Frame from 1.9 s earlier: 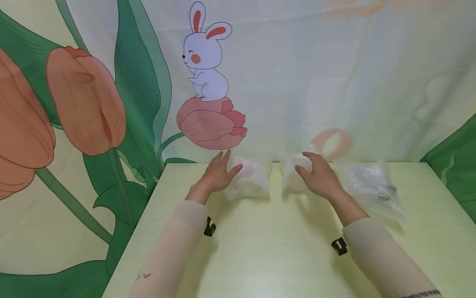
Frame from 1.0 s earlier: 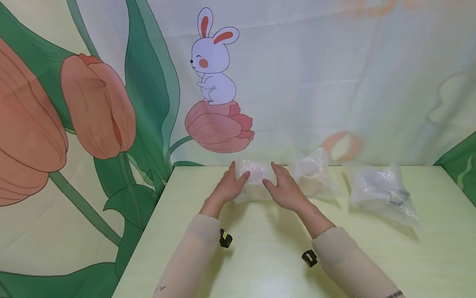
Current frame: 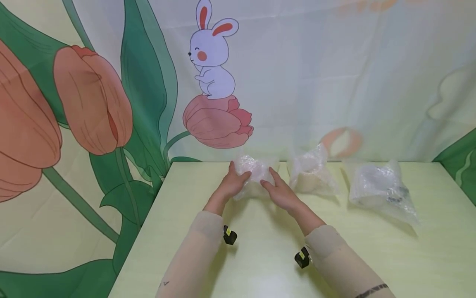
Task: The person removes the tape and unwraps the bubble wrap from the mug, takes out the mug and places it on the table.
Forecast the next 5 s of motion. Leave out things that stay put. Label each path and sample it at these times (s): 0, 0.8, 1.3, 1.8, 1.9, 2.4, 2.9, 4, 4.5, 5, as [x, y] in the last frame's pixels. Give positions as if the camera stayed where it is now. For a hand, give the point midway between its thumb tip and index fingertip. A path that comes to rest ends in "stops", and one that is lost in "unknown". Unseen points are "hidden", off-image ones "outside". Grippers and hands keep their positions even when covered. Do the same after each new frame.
bubble-wrapped pink mug: [255, 175] [256, 183] [258, 192] [260, 202] [261, 205] [273, 214] [291, 220] [299, 221] stops
left hand: [235, 164] [235, 172] [237, 184] [240, 194] [240, 196] [250, 202] [266, 204] [274, 204] [282, 206] [285, 215]
right hand: [258, 170] [258, 179] [260, 191] [263, 202] [263, 204] [273, 212] [289, 217] [299, 220] [300, 216] [298, 212]

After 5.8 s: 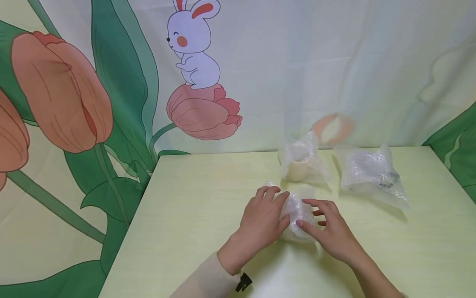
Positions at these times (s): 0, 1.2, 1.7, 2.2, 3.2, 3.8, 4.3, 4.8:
left hand: [277, 198] [284, 202] [288, 199] [286, 201] [286, 204] [288, 199] [283, 197] [280, 194]

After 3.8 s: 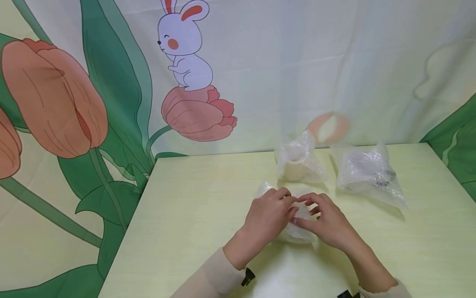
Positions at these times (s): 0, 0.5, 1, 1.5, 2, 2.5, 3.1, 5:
bubble-wrapped pink mug: [296, 217] [293, 217] [288, 218] [286, 218] [284, 218] [283, 217] [282, 218] [279, 218]
left hand: [284, 199] [279, 197] [276, 195] [272, 193] [265, 192] [259, 190] [250, 182] [232, 193]

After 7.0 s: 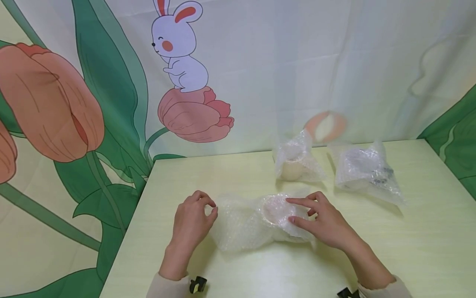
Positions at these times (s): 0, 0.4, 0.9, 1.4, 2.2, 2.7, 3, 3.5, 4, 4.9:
left hand: [213, 202] [211, 205] [212, 208] [226, 215] [239, 215] [238, 216] [239, 218] [240, 220] [240, 220] [226, 218]
right hand: [277, 202] [277, 203] [277, 203] [277, 202] [277, 203] [277, 203] [276, 203] [276, 203] [275, 206] [273, 212]

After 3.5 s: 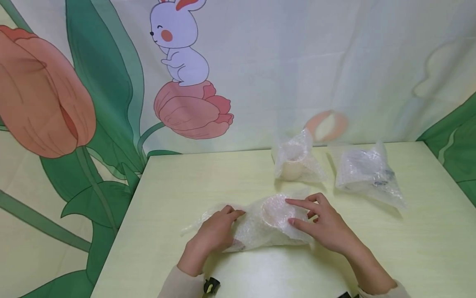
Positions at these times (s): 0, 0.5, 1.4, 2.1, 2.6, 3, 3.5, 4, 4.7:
left hand: [238, 221] [239, 220] [225, 219] [262, 209] [261, 207] [264, 208] [264, 211] [265, 217] [265, 217]
right hand: [276, 204] [276, 206] [273, 213] [271, 215] [269, 221] [270, 220] [277, 216] [294, 203] [302, 194]

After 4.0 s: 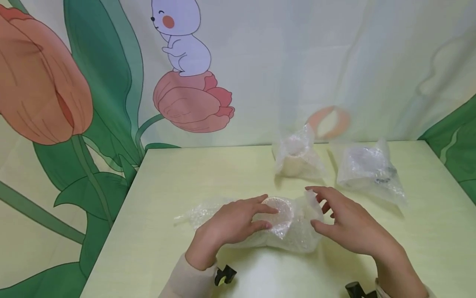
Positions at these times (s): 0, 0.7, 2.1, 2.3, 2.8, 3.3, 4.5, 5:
right hand: [295, 199] [304, 189] [288, 206] [289, 209] [291, 218] [293, 220] [302, 230] [304, 233]

